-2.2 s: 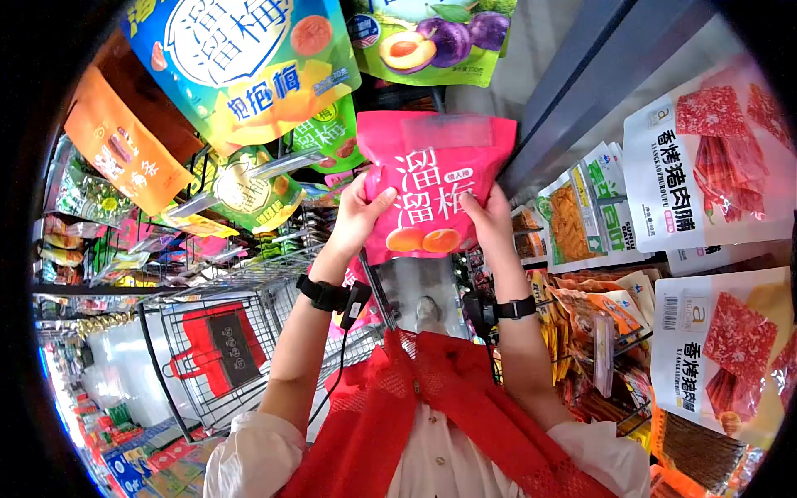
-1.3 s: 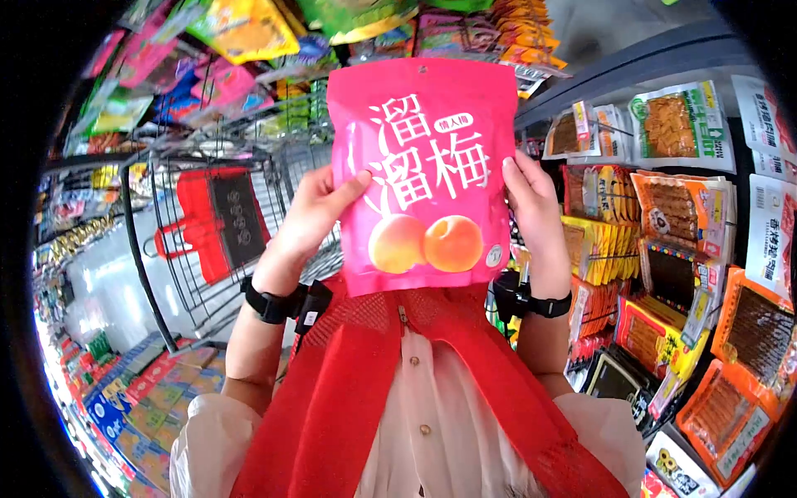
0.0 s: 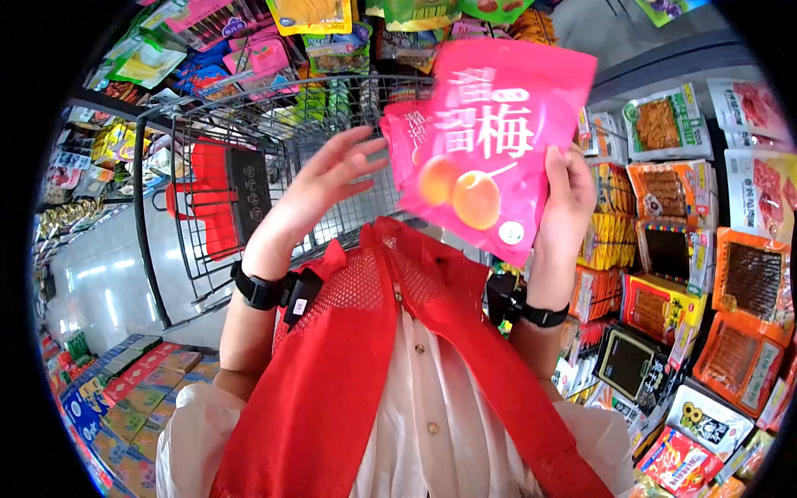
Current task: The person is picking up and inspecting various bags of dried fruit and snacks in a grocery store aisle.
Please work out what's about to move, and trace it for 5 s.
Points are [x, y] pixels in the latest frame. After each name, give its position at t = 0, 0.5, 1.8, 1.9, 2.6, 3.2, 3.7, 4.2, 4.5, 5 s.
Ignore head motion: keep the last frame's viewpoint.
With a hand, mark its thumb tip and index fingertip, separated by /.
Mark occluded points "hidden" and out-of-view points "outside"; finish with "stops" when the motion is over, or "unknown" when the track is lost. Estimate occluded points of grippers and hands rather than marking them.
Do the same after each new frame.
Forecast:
pink plum snack bag: [494, 147] [497, 84] [403, 116] [403, 119] [409, 117] [445, 15] [425, 52] [420, 94] [413, 108] [399, 126]
left hand: [361, 149]/[371, 126] [465, 135]/[460, 109] [336, 109]/[322, 143] [336, 112]/[322, 146] [349, 125]/[336, 143] [440, 69]/[448, 66] [381, 87]/[400, 73] [349, 112]/[370, 98] [353, 132]/[375, 116] [348, 149]/[372, 136]
right hand: [551, 147]/[544, 158] [458, 147]/[457, 133] [450, 182]/[460, 172] [451, 185]/[457, 171] [465, 170]/[479, 186] [464, 139]/[448, 86] [520, 123]/[558, 81] [516, 148]/[524, 106] [507, 160]/[517, 123] [501, 163]/[506, 130]

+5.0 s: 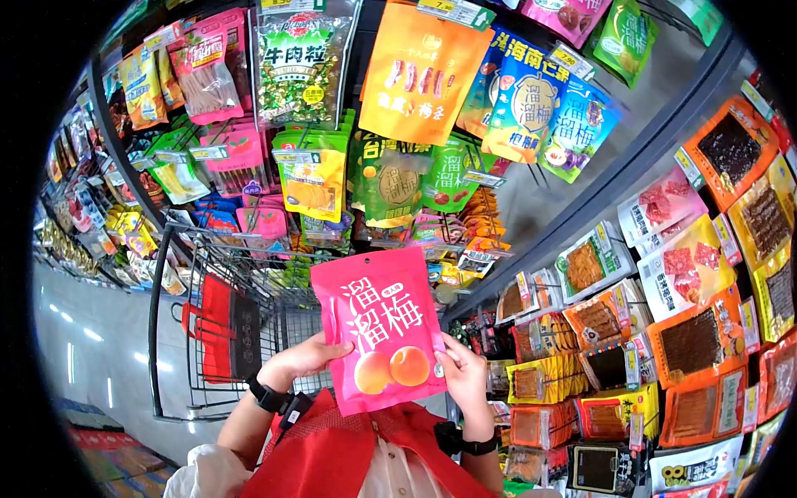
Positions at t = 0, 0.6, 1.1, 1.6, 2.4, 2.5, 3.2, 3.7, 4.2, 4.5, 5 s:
pink plum snack bag: [380, 329] [384, 325] [390, 316] [393, 309] [389, 289] [387, 291] [380, 296] [382, 305] [385, 308] [386, 302] [389, 302]
left hand: [352, 340]/[364, 332] [355, 337]/[364, 329] [356, 327]/[362, 310] [348, 298]/[362, 298] [339, 285]/[351, 277] [338, 285]/[350, 277] [333, 288]/[348, 292] [330, 290]/[348, 294] [335, 290]/[354, 293] [335, 285]/[354, 286] [337, 284]/[356, 285]
right hand: [439, 351]/[442, 331] [440, 347]/[444, 330] [449, 339]/[454, 319] [452, 338]/[455, 316] [456, 337]/[459, 320] [454, 338]/[457, 323] [444, 344]/[449, 330] [440, 362]/[440, 342] stops

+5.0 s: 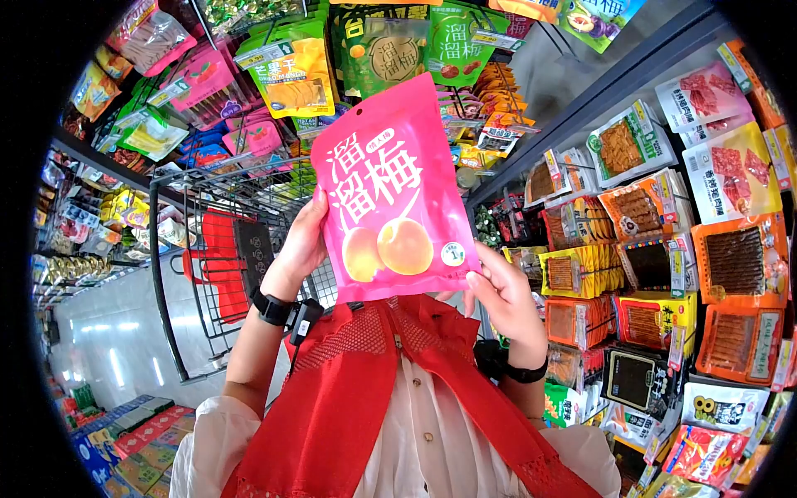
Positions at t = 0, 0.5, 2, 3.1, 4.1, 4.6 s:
pink plum snack bag: [391, 193] [348, 192] [444, 171] [468, 154] stops
pink plum snack bag: hidden hidden hidden hidden [538, 55] [571, 94]
left hand: [321, 186]/[348, 181] [341, 180]/[367, 175] [424, 192]/[405, 176] [408, 263]/[401, 264] [541, 69]/[538, 60] [565, 111]/[556, 101]
right hand: [468, 272]/[460, 235] [456, 299]/[438, 247] [589, 183]/[584, 170] [538, 40]/[534, 33] [564, 43]/[565, 41] [592, 88]/[588, 85]

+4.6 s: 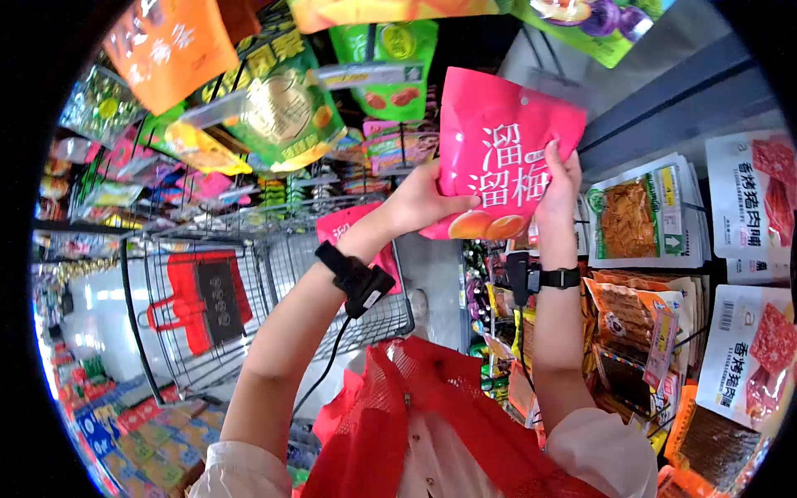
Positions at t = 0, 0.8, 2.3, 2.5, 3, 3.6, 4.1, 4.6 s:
pink plum snack bag: [504, 156] [343, 304] [345, 250] [354, 248] [353, 250] [354, 252] [350, 264] [350, 264]
green plum snack bag: [386, 68] [386, 68] [386, 68] [386, 68] [386, 68] [386, 68] [374, 72] [392, 149]
left hand: [477, 199]/[472, 173] [295, 339]/[309, 331] [312, 279]/[312, 272] [333, 279]/[328, 272] [336, 276]/[329, 245] [347, 287]/[345, 251] [301, 323]/[284, 288] [298, 315]/[283, 278]
right hand: [555, 138]/[550, 130] [342, 327]/[355, 316] [380, 373]/[397, 355] [426, 362]/[441, 343] [452, 312]/[463, 293] [452, 218]/[463, 188] [391, 79]/[392, 74] [428, 112]/[419, 127]

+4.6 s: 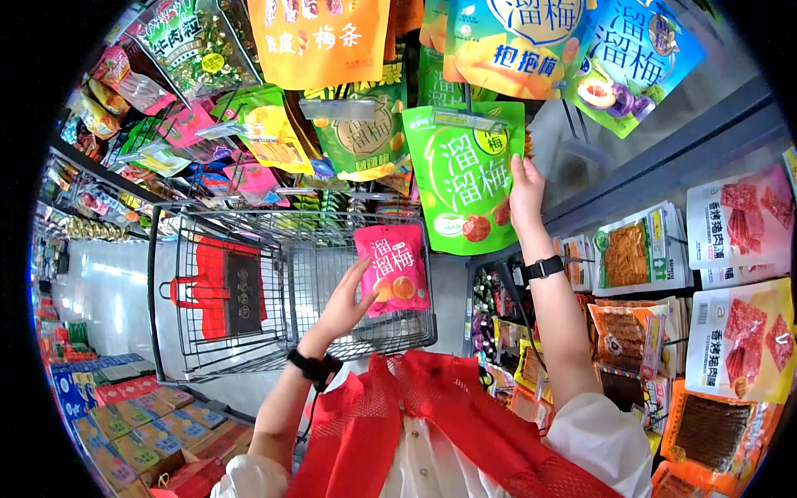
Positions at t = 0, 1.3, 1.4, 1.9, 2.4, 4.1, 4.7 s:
green plum snack bag: [467, 174] [286, 294] [283, 293] [252, 265] [263, 288] [237, 316] [239, 312]
left hand: [376, 291]/[371, 256] [227, 349]/[240, 331] [209, 334]/[226, 310] [203, 320]/[223, 306] [203, 299]/[217, 297] [170, 332]/[182, 334] [172, 328]/[183, 331]
right hand: [516, 152]/[506, 161] [301, 338]/[299, 320] [294, 334]/[295, 316] [218, 361]/[214, 352] [290, 343]/[301, 320] [226, 372]/[233, 346] unknown

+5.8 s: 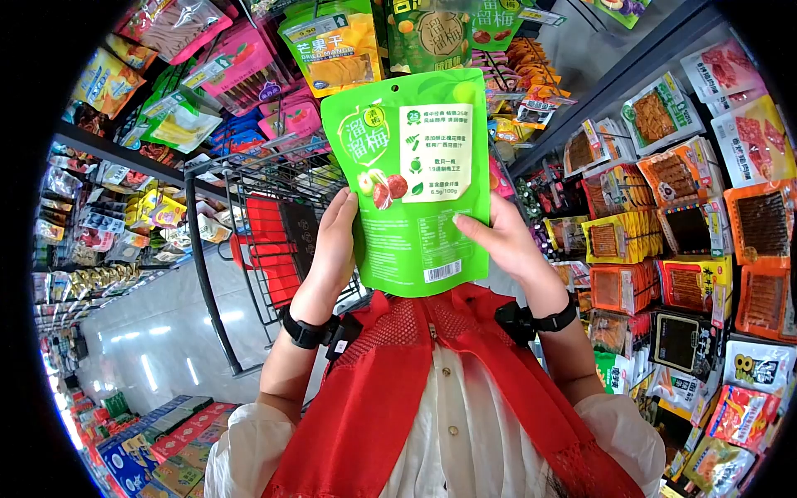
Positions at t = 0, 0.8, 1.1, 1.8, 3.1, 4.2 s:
green plum snack bag: [412, 182] [368, 173] [380, 181] [419, 208] [397, 203] [414, 201]
left hand: [355, 191]/[374, 178] [385, 189]/[392, 179] [361, 192]/[373, 187] [382, 203]/[387, 207] [387, 190]/[383, 191] [404, 181]/[401, 175]
right hand: [456, 217]/[452, 193] [410, 228]/[405, 209] [409, 221]/[413, 186] [457, 184]/[453, 180] [502, 237]/[500, 233] [487, 254]/[485, 251]

